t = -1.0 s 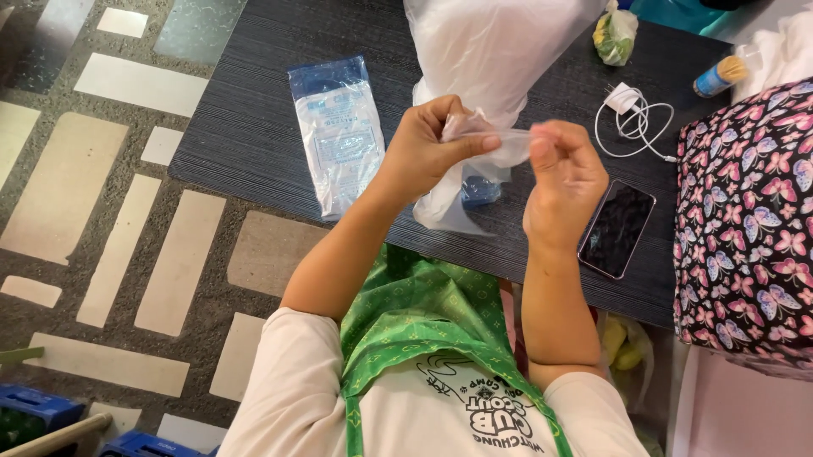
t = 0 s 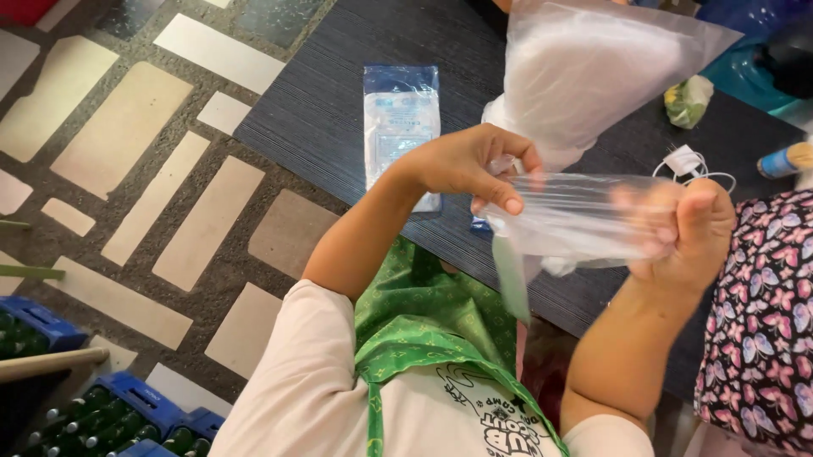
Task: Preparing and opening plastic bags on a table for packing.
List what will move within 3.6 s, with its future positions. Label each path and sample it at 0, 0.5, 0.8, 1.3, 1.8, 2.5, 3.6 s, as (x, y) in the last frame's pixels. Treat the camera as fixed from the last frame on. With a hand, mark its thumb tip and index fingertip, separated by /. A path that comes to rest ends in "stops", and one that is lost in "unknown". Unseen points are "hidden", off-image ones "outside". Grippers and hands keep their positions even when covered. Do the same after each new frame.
clear thin plastic bag: (587, 218) (632, 86) (586, 110) (600, 84) (600, 84) (600, 84) hidden
clear thin plastic bag: (511, 269) (575, 178) (536, 185) (481, 195) (524, 196) (527, 223) (600, 88)
left hand: (518, 211)/(533, 188) outside/(575, 13) (534, 98)/(530, 104) (491, 101)/(496, 72) (527, 139)/(528, 130) (586, 187)/(590, 182) (533, 38)/(525, 47)
right hand: (704, 198)/(682, 226) (756, 58)/(760, 85) (608, 82)/(605, 84) (639, 124)/(633, 133) (688, 193)/(639, 135) (595, 182)/(592, 199) (669, 59)/(660, 57)

